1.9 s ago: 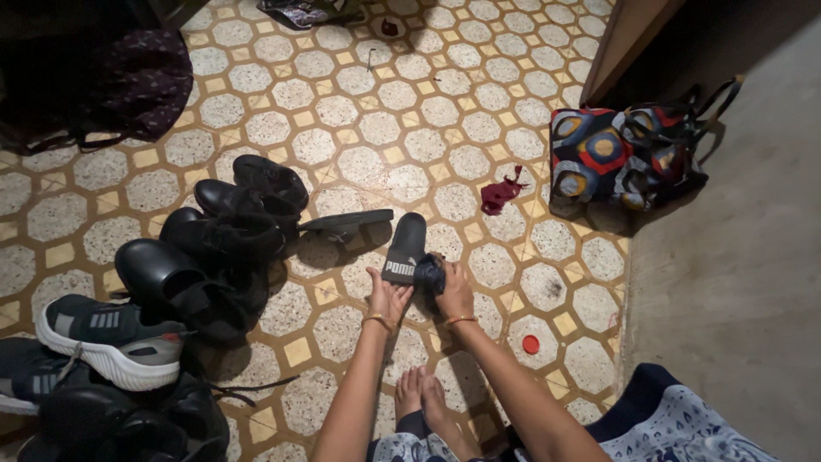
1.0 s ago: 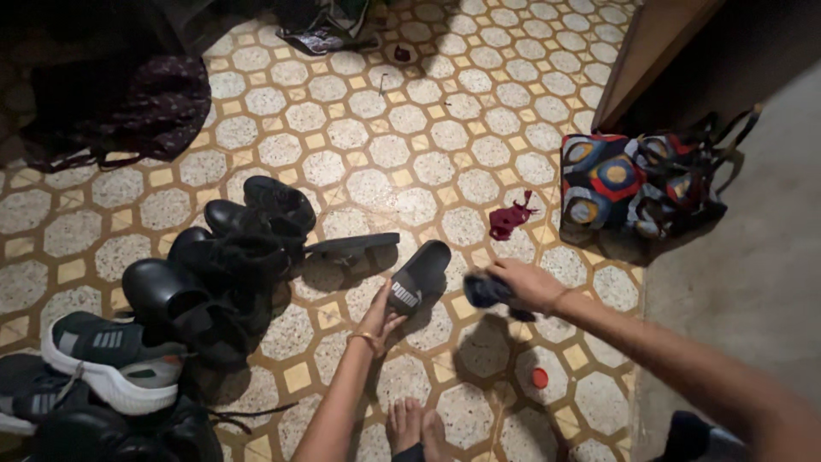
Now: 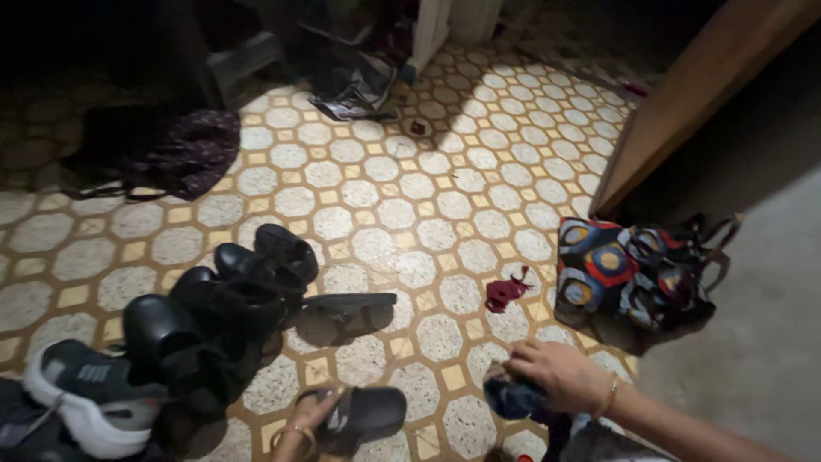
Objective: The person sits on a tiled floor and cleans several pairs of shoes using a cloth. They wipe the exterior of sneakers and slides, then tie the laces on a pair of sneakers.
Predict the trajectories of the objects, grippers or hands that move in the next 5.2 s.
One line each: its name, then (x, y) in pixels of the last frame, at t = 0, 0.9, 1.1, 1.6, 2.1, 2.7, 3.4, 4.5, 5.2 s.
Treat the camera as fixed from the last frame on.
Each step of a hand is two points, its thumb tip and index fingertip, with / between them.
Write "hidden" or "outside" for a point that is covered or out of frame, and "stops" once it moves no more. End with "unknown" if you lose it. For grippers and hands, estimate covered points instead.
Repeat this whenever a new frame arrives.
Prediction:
black Puma slide: (357, 411) outside outside (271, 460) outside outside outside outside outside
navy striped cloth: (516, 397) (418, 420) (342, 404) (356, 414) (352, 399) (404, 348) (408, 341) (391, 367) (398, 369)
left hand: (340, 384)/(339, 392) (350, 413)/(338, 408) (357, 404)/(345, 411) (272, 422)/(295, 398) (293, 403)/(325, 373) (413, 425)/(405, 395) (434, 446)/(411, 409) (397, 429)/(377, 363) (322, 408)/(371, 356)
right hand: (532, 396)/(504, 366) (439, 407)/(411, 387) (359, 395)/(343, 375) (364, 425)/(356, 380) (353, 406)/(349, 355) (390, 353)/(391, 336) (394, 343)/(392, 331) (364, 382)/(369, 378) (376, 366)/(377, 363)

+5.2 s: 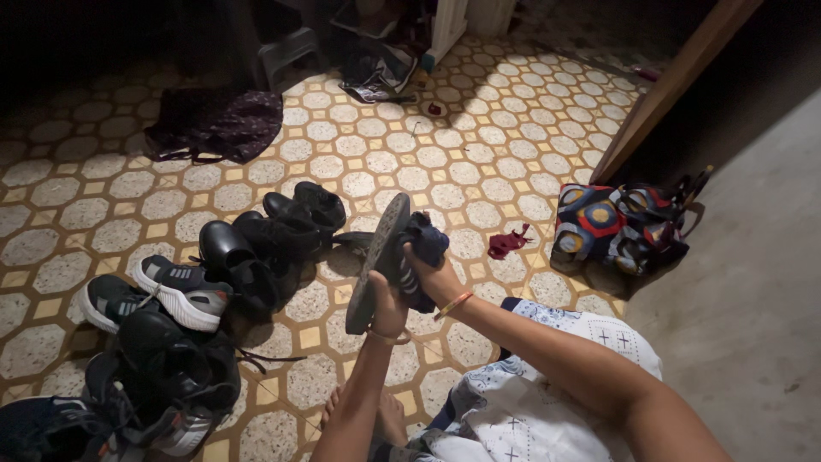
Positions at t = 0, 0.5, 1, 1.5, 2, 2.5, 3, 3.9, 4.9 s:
black Puma slide: (380, 262) (375, 249) (377, 249) (401, 260) (405, 307) (415, 329) (421, 334) stops
black Puma slide: (353, 240) (353, 240) (353, 240) (353, 240) (353, 240) (353, 240) (373, 231) (382, 266) (383, 271)
navy striped cloth: (422, 254) (428, 246) (425, 250) (447, 241) (466, 232) (474, 238) (467, 231) (429, 242) (452, 241)
left hand: (369, 274)/(402, 249) (330, 266)/(386, 230) (327, 258)/(370, 219) (379, 263)/(403, 249) (386, 302)/(399, 297) (395, 304)/(403, 316) (374, 260)/(346, 248) (347, 267)/(363, 271) (369, 254)/(399, 267)
right hand: (407, 248)/(406, 253) (410, 244)/(412, 236) (402, 251)/(418, 217) (451, 205)/(444, 217) (481, 190)/(465, 214) (491, 196)/(478, 214) (480, 191)/(463, 210) (413, 252)/(414, 222) (436, 224)/(431, 213)

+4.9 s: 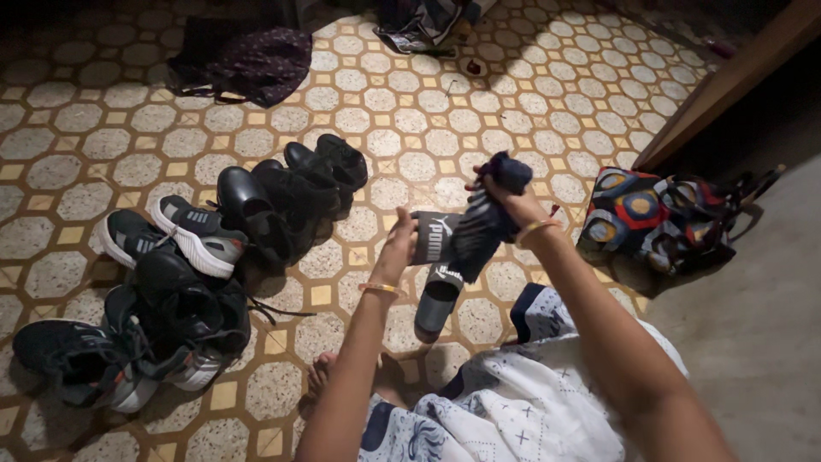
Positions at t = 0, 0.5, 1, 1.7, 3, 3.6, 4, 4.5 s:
black Puma slide: (443, 237) (422, 245) (435, 227) (417, 233) (480, 306) (476, 307) (470, 282) (470, 282)
navy striped cloth: (489, 209) (440, 253) (488, 207) (453, 232) (539, 179) (533, 188) (511, 203) (438, 251)
left hand: (400, 213)/(427, 230) (402, 217)/(421, 222) (400, 211)/(429, 220) (436, 231)/(428, 225) (502, 314)/(502, 277) (479, 289)/(480, 291) (466, 245)/(477, 246) (355, 232)/(350, 238)
right hand: (476, 189)/(470, 177) (442, 244)/(421, 220) (483, 187)/(472, 171) (457, 216)/(451, 202) (561, 144)/(542, 153) (556, 152)/(540, 161) (530, 166)/(519, 171) (437, 211)/(435, 212)

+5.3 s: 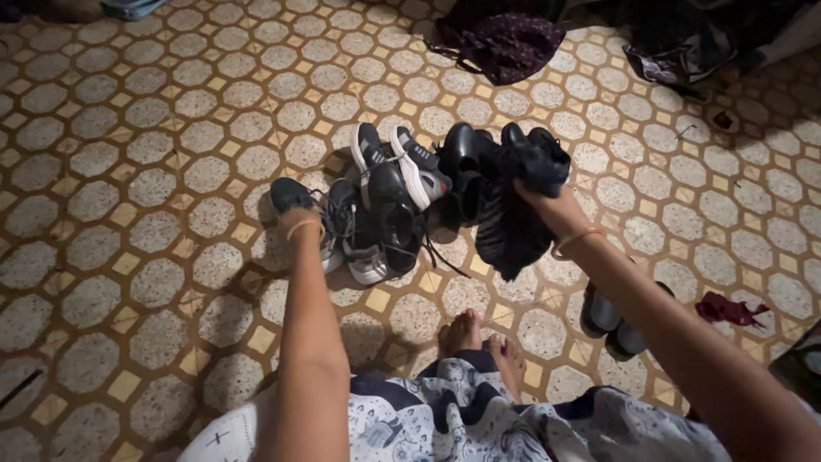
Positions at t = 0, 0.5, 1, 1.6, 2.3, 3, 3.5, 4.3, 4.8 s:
navy striped cloth: (523, 199) (557, 227) (670, 230) (711, 254) (705, 252) outside (715, 246) (679, 247) (673, 251)
dark lace-up sneaker with white sole: (301, 218) (269, 174) (498, 56) (623, 186) (571, 184) (750, 354) (694, 380) stops
dark lace-up sneaker with white sole: (353, 237) (353, 237) (353, 237) (353, 237) (353, 237) (353, 237) (353, 237) (338, 228) (340, 230)
left hand: (312, 205)/(305, 213) (251, 197)/(271, 181) (418, 110)/(452, 88) (543, 193)/(582, 185) (517, 184)/(538, 176) (702, 336)/(718, 348) (607, 269)/(619, 278) (333, 217)/(340, 215) (306, 222)/(316, 217)
right hand: (515, 184)/(519, 178) (556, 199)/(563, 195) (690, 201)/(685, 208) (741, 222)/(731, 220) (721, 223)/(719, 220) outside (749, 216)/(747, 216) (699, 218)/(696, 216) (692, 229)/(709, 225)

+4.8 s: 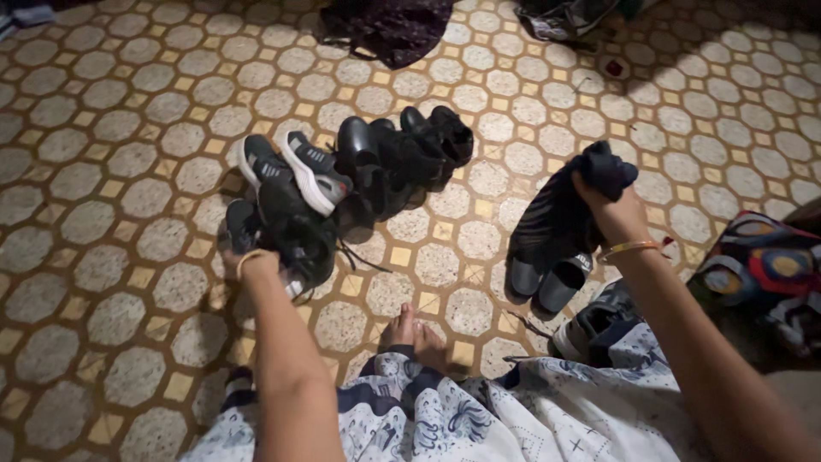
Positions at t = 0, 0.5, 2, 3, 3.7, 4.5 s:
navy striped cloth: (567, 205) (573, 203) (530, 229) (528, 227) (579, 197) (598, 204)
dark lace-up sneaker with white sole: (257, 244) (177, 69) (558, 221) (549, 221) (514, 216) (468, 257)
left hand: (219, 243)/(233, 235) (163, 145)/(166, 111) (516, 225)/(539, 228) (499, 219)/(522, 218) (485, 203)/(514, 208) (453, 261)/(443, 250)
right hand: (577, 180)/(595, 173) (585, 176)/(591, 173) (529, 217)/(532, 198) (526, 215)/(530, 196) (592, 182)/(603, 162) (593, 182)/(607, 173)

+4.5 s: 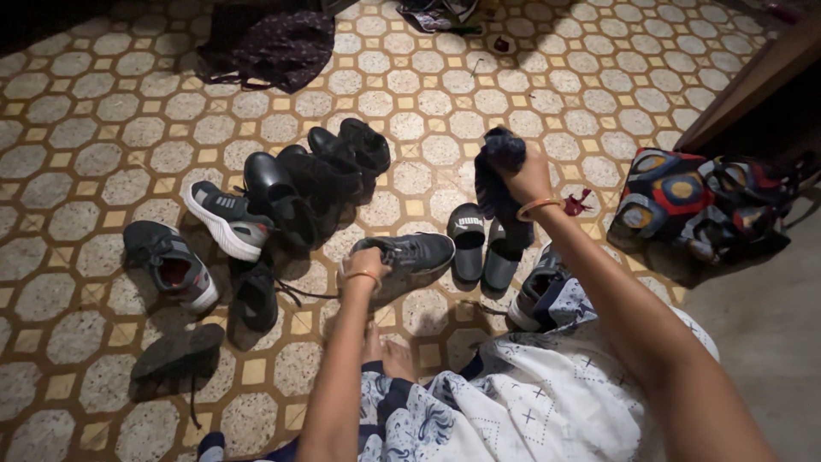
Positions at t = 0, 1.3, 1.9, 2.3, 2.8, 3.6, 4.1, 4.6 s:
navy striped cloth: (502, 180) (498, 181) (497, 187) (492, 190) (442, 321) (443, 330) stops
dark lace-up sneaker with white sole: (400, 261) (393, 261) (393, 261) (393, 261) (393, 261) (378, 273) stops
left hand: (390, 267)/(378, 258) (293, 203)/(286, 201) (389, 247)/(381, 252) (349, 206)/(353, 225) (314, 186)/(309, 186) (365, 288)/(357, 284) (375, 265)/(357, 267) (371, 267)/(368, 265)
right hand: (491, 161)/(502, 149) (488, 164)/(499, 152) (485, 168)/(497, 157) (480, 174)/(491, 162) (454, 314)/(433, 289) (402, 285)/(396, 262) (387, 286)/(387, 282) (389, 270)/(390, 264)

